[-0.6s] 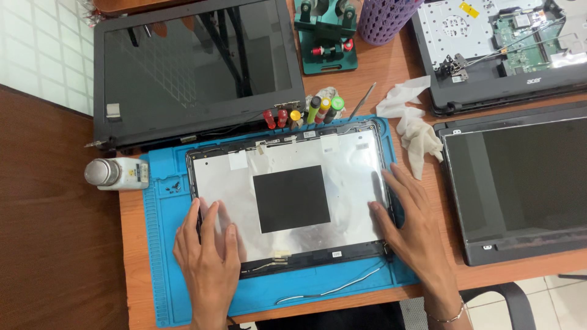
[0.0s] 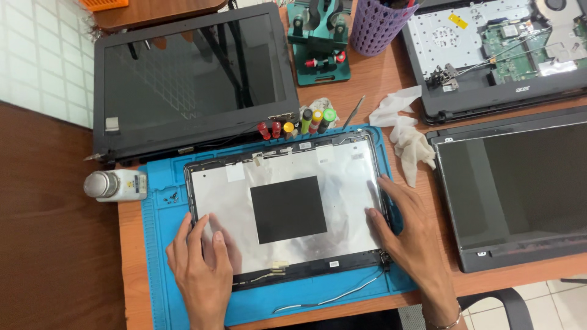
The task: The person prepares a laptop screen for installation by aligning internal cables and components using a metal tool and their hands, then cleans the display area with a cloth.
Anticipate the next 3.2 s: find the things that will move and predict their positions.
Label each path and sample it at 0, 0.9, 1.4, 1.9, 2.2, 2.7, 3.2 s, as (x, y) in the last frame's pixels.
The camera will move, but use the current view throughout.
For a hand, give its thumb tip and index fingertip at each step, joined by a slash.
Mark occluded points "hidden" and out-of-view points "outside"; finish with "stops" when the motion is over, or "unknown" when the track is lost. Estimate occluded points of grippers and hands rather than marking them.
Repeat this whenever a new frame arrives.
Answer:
crumpled white cleaning cloth: (413, 150) (413, 150) (412, 155) (355, 208) (330, 198) (334, 184) (352, 188)
left hand: (219, 237)/(208, 219) (233, 221)/(228, 228) (283, 213)/(281, 204) (361, 225)/(347, 184) (327, 209)/(329, 186) (323, 200)/(334, 179) (346, 209)/(356, 193)
right hand: (370, 212)/(381, 182) (389, 197)/(397, 166) (412, 160)/(415, 145) (363, 217)/(360, 199) (379, 201)/(384, 176) (384, 208)/(385, 186) (387, 211)/(385, 186)

